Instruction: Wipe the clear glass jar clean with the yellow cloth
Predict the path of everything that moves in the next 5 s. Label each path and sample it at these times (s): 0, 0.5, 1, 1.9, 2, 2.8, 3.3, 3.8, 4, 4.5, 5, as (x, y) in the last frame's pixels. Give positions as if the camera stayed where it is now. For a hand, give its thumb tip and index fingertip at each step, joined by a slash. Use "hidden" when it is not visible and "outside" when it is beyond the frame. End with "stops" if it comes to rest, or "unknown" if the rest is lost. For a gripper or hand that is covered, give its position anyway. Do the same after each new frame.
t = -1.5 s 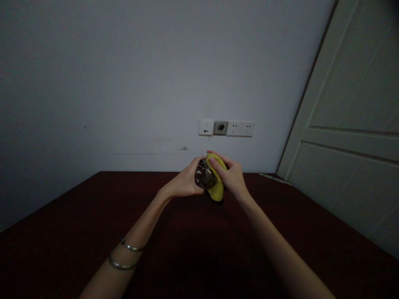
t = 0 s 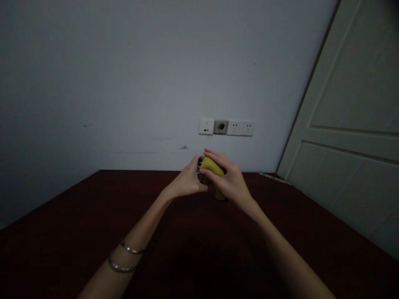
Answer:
yellow cloth: (214, 173) (222, 175) (220, 174) (222, 175) (222, 176) (211, 169) (218, 173) (227, 174) (225, 176) (220, 176) (221, 173)
left hand: (209, 187)/(209, 161) (216, 195)/(215, 162) (217, 189)/(213, 163) (219, 184)/(213, 163) (219, 186)/(214, 162) (213, 183)/(209, 159) (214, 188)/(212, 158) (221, 190)/(217, 164) (218, 185)/(218, 170) (217, 179)/(219, 178) (205, 199)/(201, 145)
right hand: (202, 170)/(202, 154) (214, 164)/(211, 149) (212, 164)/(210, 148) (214, 158)/(213, 147) (216, 154)/(213, 148) (202, 175)/(198, 155) (207, 168)/(205, 149) (227, 166)/(221, 140) (212, 194)/(218, 141) (205, 190)/(214, 145) (207, 173)/(212, 146)

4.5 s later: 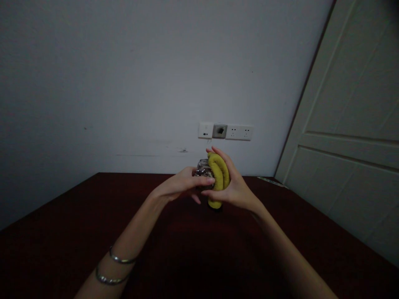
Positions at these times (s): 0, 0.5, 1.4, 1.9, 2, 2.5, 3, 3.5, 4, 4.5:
yellow cloth: (218, 179) (219, 177) (221, 178) (220, 175) (220, 175) (218, 177) (216, 177) (215, 174) (211, 174) (212, 175)
left hand: (215, 183)/(217, 182) (203, 203)/(200, 149) (212, 199)/(208, 161) (214, 196)/(209, 157) (214, 196)/(210, 157) (210, 195)/(209, 160) (210, 193)/(206, 158) (208, 189)/(208, 157) stops
right hand: (203, 194)/(212, 148) (206, 177)/(210, 150) (218, 155)/(213, 152) (216, 168)/(212, 150) (212, 172)/(208, 154) (211, 170)/(208, 153) (208, 167)/(208, 151) (205, 174)/(208, 160) (202, 181)/(200, 165) (203, 181)/(200, 165)

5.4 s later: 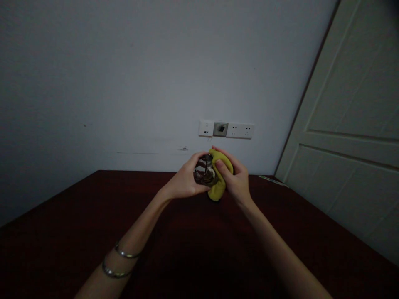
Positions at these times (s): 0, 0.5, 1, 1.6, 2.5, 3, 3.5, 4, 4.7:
right hand: (215, 162)/(214, 149) (212, 165)/(211, 150) (210, 167)/(209, 153) (209, 165)/(208, 153) (217, 168)/(216, 149) (215, 171)/(215, 153) (209, 174)/(208, 157) (208, 173)/(208, 156) (215, 162)/(216, 146)

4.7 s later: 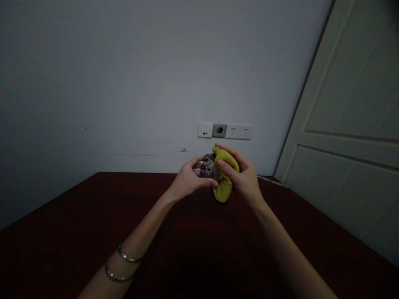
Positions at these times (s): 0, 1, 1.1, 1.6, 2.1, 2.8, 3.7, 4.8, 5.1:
left hand: (219, 185)/(212, 160) (220, 187)/(212, 159) (220, 183)/(211, 160) (218, 183)/(211, 156) (217, 181)/(208, 155) (218, 184)/(208, 154) (214, 173)/(214, 165) (216, 195)/(214, 166) (217, 189)/(211, 157)
right hand: (217, 162)/(218, 146) (218, 160)/(215, 148) (218, 163)/(215, 148) (215, 165)/(214, 149) (216, 162)/(215, 148) (210, 176)/(208, 159) (206, 189)/(221, 142) (209, 168)/(214, 152) (217, 161)/(217, 147)

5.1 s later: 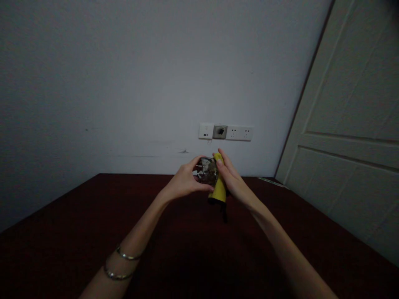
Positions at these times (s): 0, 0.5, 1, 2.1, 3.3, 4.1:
left hand: (216, 190)/(210, 159) (216, 196)/(215, 159) (216, 194)/(213, 158) (213, 191)/(215, 159) (221, 197)/(218, 164) (218, 187)/(213, 162)
right hand: (216, 162)/(216, 148) (217, 171)/(211, 158) (219, 168)/(211, 160) (213, 169)/(210, 162) (218, 164)/(216, 157) (218, 165)/(215, 158)

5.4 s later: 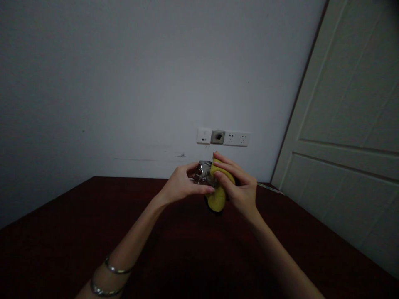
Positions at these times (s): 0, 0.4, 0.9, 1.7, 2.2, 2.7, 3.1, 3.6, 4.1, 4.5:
yellow cloth: (219, 186) (219, 186) (216, 184) (222, 188) (222, 179) (222, 178) (220, 180) (221, 183) (217, 180) (221, 185)
left hand: (215, 191)/(213, 169) (214, 191)/(211, 168) (210, 190)/(207, 171) (217, 200)/(211, 171) (216, 184)/(213, 176) (211, 195)/(213, 170) (214, 203)/(209, 160) (215, 201)/(207, 161) (213, 199)/(207, 163) (215, 203)/(208, 163)
right hand: (216, 173)/(214, 164) (216, 172)/(213, 164) (210, 180)/(205, 171) (214, 170)/(211, 164) (205, 200)/(214, 155) (204, 190)/(216, 152) (206, 183)/(214, 153) (219, 175)/(213, 160) (211, 178)/(207, 171) (219, 167)/(212, 162)

